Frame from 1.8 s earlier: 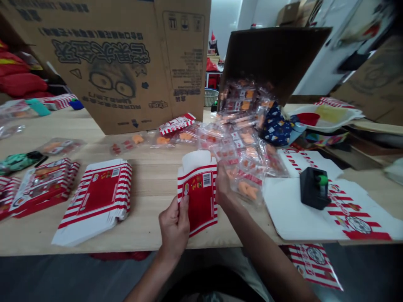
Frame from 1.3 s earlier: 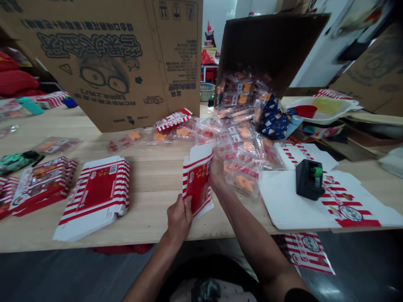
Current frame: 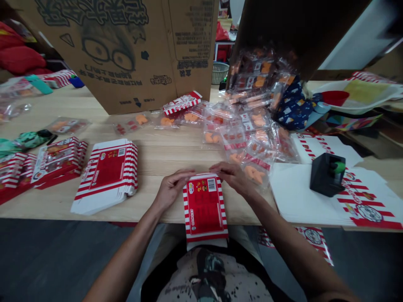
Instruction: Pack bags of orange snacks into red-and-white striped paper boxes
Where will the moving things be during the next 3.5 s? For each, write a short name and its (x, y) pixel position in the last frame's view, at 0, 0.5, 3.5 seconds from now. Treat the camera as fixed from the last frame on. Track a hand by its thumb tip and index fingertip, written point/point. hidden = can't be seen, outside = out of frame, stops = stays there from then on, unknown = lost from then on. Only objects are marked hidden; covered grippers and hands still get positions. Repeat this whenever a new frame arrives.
red-and-white striped paper box: (204, 208) (206, 209) (213, 171)
left hand: (190, 178)/(194, 174) (197, 178)/(196, 173) (201, 172)/(204, 167)
right hand: (216, 173)/(212, 174) (218, 177)/(216, 180) (321, 199)/(329, 206)

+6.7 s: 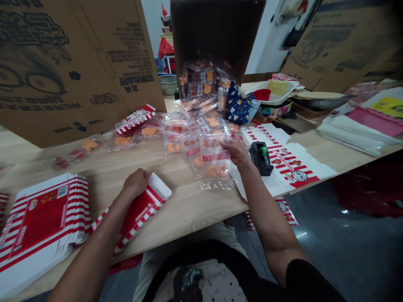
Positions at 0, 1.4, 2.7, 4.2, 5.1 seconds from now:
red-and-white striped paper box: (135, 214) (158, 228) (178, 236) (179, 239) (176, 233)
clear bag of orange snacks: (215, 158) (178, 115) (161, 168) (169, 203) (170, 204)
left hand: (150, 173)/(148, 178) (129, 191)/(131, 188) (155, 207)/(161, 200) (157, 216)/(158, 203) (156, 211)/(161, 215)
right hand: (218, 143)/(222, 143) (185, 122)/(187, 109) (175, 164)/(172, 163) (180, 199)/(188, 202) (184, 198)/(191, 199)

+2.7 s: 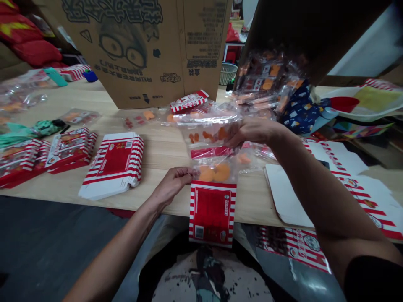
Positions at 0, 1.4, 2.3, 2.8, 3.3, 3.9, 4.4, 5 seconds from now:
red-and-white striped paper box: (212, 211) (212, 214) (213, 208) (194, 160) (192, 161) (191, 163) (196, 165) (197, 164)
clear bag of orange snacks: (211, 147) (207, 180) (213, 181) hidden hidden hidden hidden hidden
left hand: (198, 178)/(202, 175) (199, 187)/(200, 177) (203, 182)/(203, 187) (175, 159)/(180, 155) (175, 165)/(171, 160) (178, 155)/(182, 150) (183, 155)/(181, 149) (177, 155)/(173, 146)
right hand: (228, 148)/(226, 145) (218, 181)/(224, 187) (226, 182)/(231, 185) (219, 155)/(214, 141) (216, 156)/(209, 153) (213, 158)/(205, 155) (217, 159)/(213, 149) (221, 154)/(216, 147)

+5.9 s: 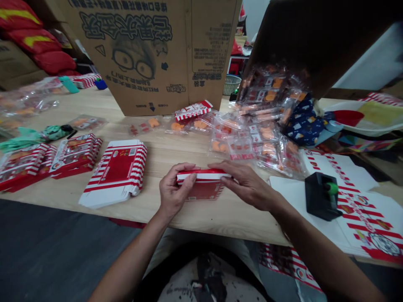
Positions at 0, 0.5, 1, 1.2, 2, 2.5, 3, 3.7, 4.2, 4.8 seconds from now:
red-and-white striped paper box: (203, 184) (203, 185) (205, 184) (205, 183) (207, 187) (209, 186) (213, 184) (210, 183) (209, 182) (207, 183)
left hand: (194, 176)/(191, 167) (190, 178)/(195, 175) (189, 176)/(192, 173) (187, 177)/(192, 173) (186, 177)/(189, 168) (192, 182)/(194, 180) (211, 178)/(210, 173) (209, 171)/(228, 166) (210, 169)/(217, 165) (213, 177)/(213, 170)
right hand: (219, 181)/(206, 171) (221, 175)/(207, 176) (226, 176)/(227, 178) (227, 174)/(229, 180) (234, 186)/(231, 184) (237, 186)/(224, 188) (228, 183)/(223, 174) (227, 179)/(222, 169) (232, 168)/(232, 171) (226, 172)/(222, 174)

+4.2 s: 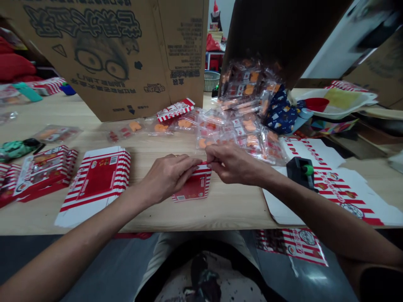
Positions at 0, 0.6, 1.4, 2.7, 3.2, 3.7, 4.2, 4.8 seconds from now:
red-and-white striped paper box: (194, 182) (192, 182) (198, 216) (176, 188) (207, 182) (217, 179) (216, 181) (207, 177)
left hand: (194, 168)/(201, 163) (197, 176)/(197, 169) (186, 178)/(184, 183) (164, 199)/(170, 192) (196, 171)/(210, 162) (215, 172)/(221, 162) (215, 173)/(215, 171) (200, 185)/(205, 172)
right hand: (216, 164)/(215, 167) (211, 169)/(207, 172) (208, 181)/(211, 181) (208, 189)/(198, 194) (281, 172)/(274, 164) (307, 182)/(309, 183) (296, 197)/(304, 205) (210, 187)/(209, 158)

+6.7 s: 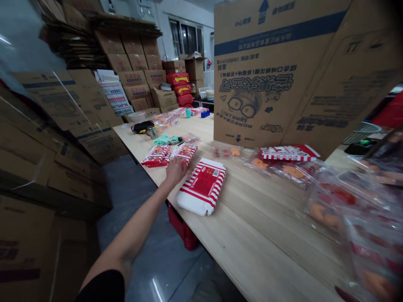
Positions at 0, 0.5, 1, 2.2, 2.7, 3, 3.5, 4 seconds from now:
red-and-white striped paper box: (203, 183) (213, 179) (298, 232) (336, 250) (294, 269) (293, 289) outside outside
left hand: (190, 168)/(184, 164) (203, 179)/(198, 176) (277, 232)/(284, 214) (304, 261)/(297, 263) (290, 225)/(285, 211) (288, 227)/(282, 231) (294, 245)/(294, 247) (311, 254)/(306, 253)

